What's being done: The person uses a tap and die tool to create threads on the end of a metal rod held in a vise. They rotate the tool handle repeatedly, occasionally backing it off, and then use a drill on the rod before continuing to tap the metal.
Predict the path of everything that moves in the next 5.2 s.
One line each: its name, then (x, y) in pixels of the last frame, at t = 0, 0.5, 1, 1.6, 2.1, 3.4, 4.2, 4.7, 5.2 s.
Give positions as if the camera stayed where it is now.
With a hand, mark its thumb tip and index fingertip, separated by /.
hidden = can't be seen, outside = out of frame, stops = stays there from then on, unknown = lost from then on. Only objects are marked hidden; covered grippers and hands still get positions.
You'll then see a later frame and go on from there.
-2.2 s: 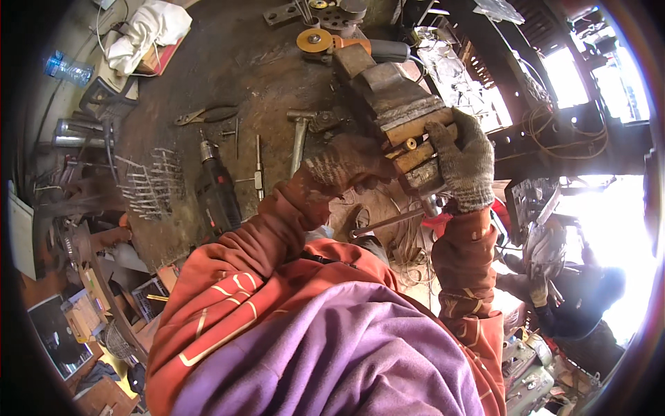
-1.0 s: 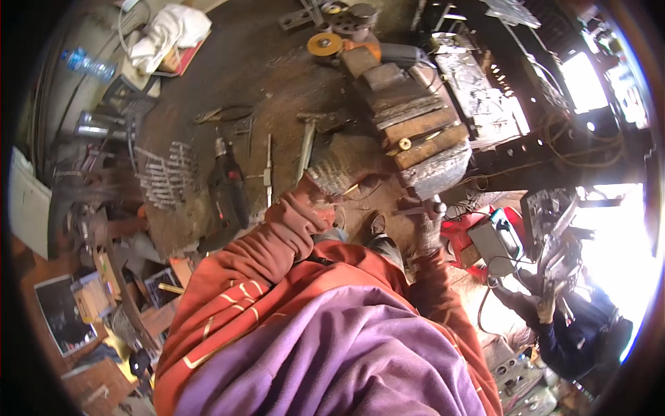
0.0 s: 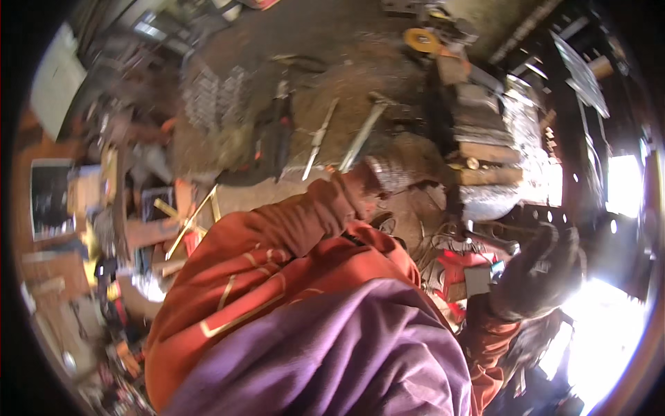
grey electric drill: (273, 130) (273, 130) (273, 130) (277, 138) (262, 167) hidden (628, 184) (583, 170) (302, 150)
vise handle bar: (494, 240) (453, 238) (445, 231) (432, 226) (425, 227) stops
brass rod frame: (457, 164) (451, 163) (454, 162) (380, 184) stops
left hand: (439, 182)/(439, 180) (439, 169)/(432, 165) (442, 178)/(432, 173) (299, 128)/(283, 111) (267, 123)/(271, 111) (590, 256)/(614, 203) (559, 212)/(582, 163) (568, 150)/(575, 89) (315, 119)/(310, 109)
right hand: (546, 232)/(557, 221) (450, 243)/(456, 225) (428, 214)/(431, 212) (401, 208)/(396, 212) (339, 254)/(372, 224) unknown

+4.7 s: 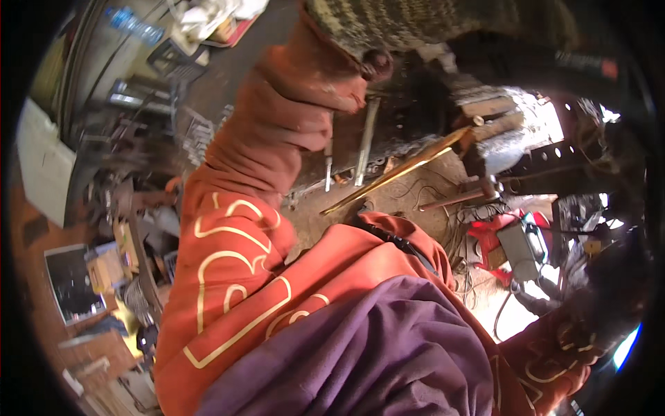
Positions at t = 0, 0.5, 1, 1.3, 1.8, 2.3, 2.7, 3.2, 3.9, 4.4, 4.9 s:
grey electric drill: (551, 64) (310, 167) (272, 176) (273, 175) (271, 152) stops
steel tap wrench: (328, 156) (328, 156) (328, 156) (319, 144) (363, 125) (485, 85) (473, 85) (481, 94) (483, 95) (488, 115) (474, 110)
left hand: (539, 67)/(523, 17) (312, 136)/(304, 129) (292, 146)/(268, 137) (285, 156)/(267, 140) (326, 77)/(330, 78) (474, 92)/(467, 71) (461, 96)/(451, 74) (471, 88)/(451, 89) (500, 76)/(492, 60) (503, 166)/(490, 141) (471, 133)/(463, 120)
right hand: (550, 119)/(570, 65) (327, 198)/(329, 156) (325, 171)/(332, 162) (302, 166)/(307, 156) (363, 151)/(367, 125) (488, 104)/(477, 95) (474, 94)/(461, 87) (473, 115)/(462, 92) (489, 102)/(483, 111) (433, 85)/(439, 75) (465, 96)/(459, 92)

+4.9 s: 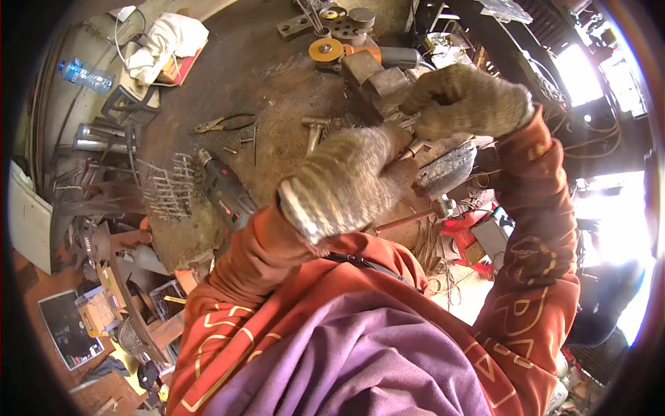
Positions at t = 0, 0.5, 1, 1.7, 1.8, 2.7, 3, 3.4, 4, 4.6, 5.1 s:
steel tap wrench: (418, 144) (420, 132) (444, 125) (410, 153) (418, 148) (424, 116) (427, 157) (426, 142) (424, 140) (425, 126) (415, 152)
left hand: (416, 168)/(409, 151) (404, 120)/(400, 123) (464, 104)/(475, 94) (416, 187)/(416, 147) (413, 190)/(419, 152) (444, 70)/(453, 57) (436, 167)/(412, 121) (399, 178)/(406, 153) (413, 119)/(411, 103) (449, 75)/(444, 57) (419, 177)/(425, 138)
right hand: (413, 121)/(409, 115) (422, 143)/(433, 145) (429, 129)/(419, 153) (385, 119)/(367, 87) (389, 121)/(378, 90) (420, 134)/(419, 147) (400, 88)/(400, 57) (403, 116)/(411, 109) (430, 154)/(432, 153) (427, 122)/(427, 137) (384, 115)/(395, 99)

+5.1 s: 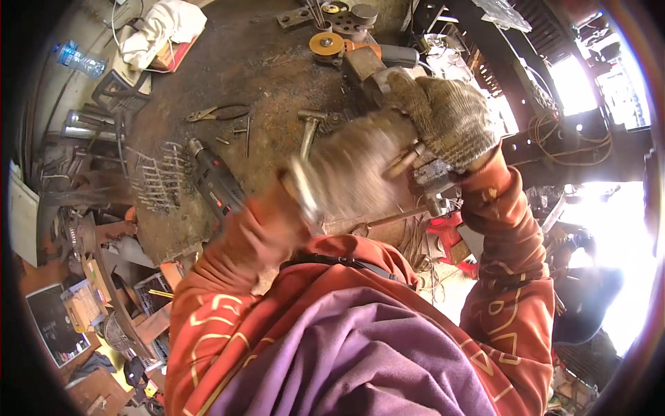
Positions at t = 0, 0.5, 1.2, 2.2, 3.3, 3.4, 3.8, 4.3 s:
steel tap wrench: (421, 153) (431, 142) (417, 118) (452, 132) (438, 141) (427, 136) (439, 133) (419, 143)
left hand: (422, 177)/(430, 140) (406, 113)/(407, 96) (500, 221)/(503, 160) (445, 144)/(436, 102) (409, 111)/(408, 99) (412, 75)/(417, 69) (440, 78)/(437, 77) (478, 72)/(482, 82)
right hand: (393, 114)/(402, 100) (437, 155)/(441, 150) (402, 41)/(401, 24) (417, 35)/(426, 10) (437, 93)/(434, 64) (449, 116)/(464, 82) (403, 73)/(420, 34) (482, 179)/(505, 135)

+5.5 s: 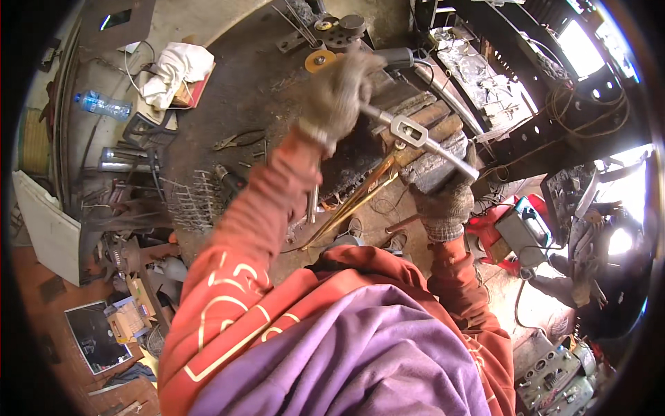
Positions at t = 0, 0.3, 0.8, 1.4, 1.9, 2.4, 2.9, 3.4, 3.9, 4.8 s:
steel tap wrench: (408, 131) (418, 120) (416, 121) (415, 125) (415, 130) (408, 124) (397, 119) (408, 131) (399, 120) hidden
left hand: (370, 68)/(380, 61) (393, 40)/(402, 62) (410, 59)/(413, 62) (476, 168)/(476, 158) (370, 126)/(362, 105) (414, 63)/(410, 52) (416, 225)/(415, 215) (394, 43)/(396, 66) (455, 220)/(454, 217) (475, 162)/(473, 153)
right hand: (406, 177)/(472, 143) (411, 176)/(479, 146) (382, 182)/(430, 135) (401, 180)/(458, 137) (406, 178)/(479, 142) (406, 173)/(479, 142) (398, 179)/(459, 146) (403, 175)/(473, 145) (408, 172)/(465, 143) (406, 180)/(471, 149)

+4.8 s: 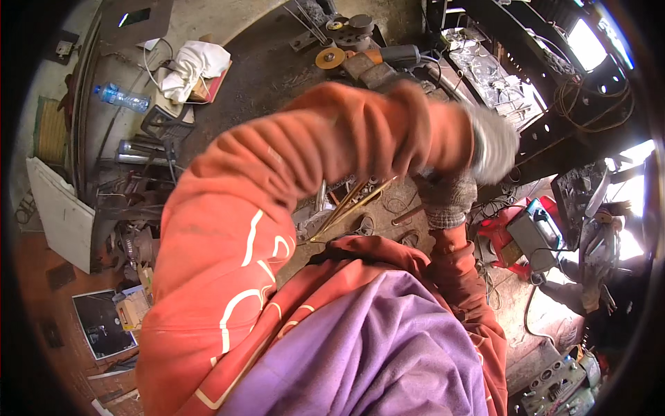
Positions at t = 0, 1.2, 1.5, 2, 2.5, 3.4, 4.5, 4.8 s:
steel tap wrench: hidden (406, 118) (404, 120) (399, 125) (383, 132) (407, 112) (397, 119) (407, 118)
left hand: (475, 151)/(473, 143) (366, 195)/(362, 189) (428, 112)/(422, 106) (429, 114)/(419, 99) (434, 96)/(452, 91) (366, 122)/(353, 108) (398, 81)/(399, 70) (405, 107)/(413, 85)
right hand: (409, 171)/(471, 139) (404, 169)/(476, 136) (407, 164)/(470, 133) (412, 165)/(474, 135) (403, 165)/(464, 133) (384, 158)/(394, 124) (377, 155)/(384, 130) (377, 157)/(385, 132)

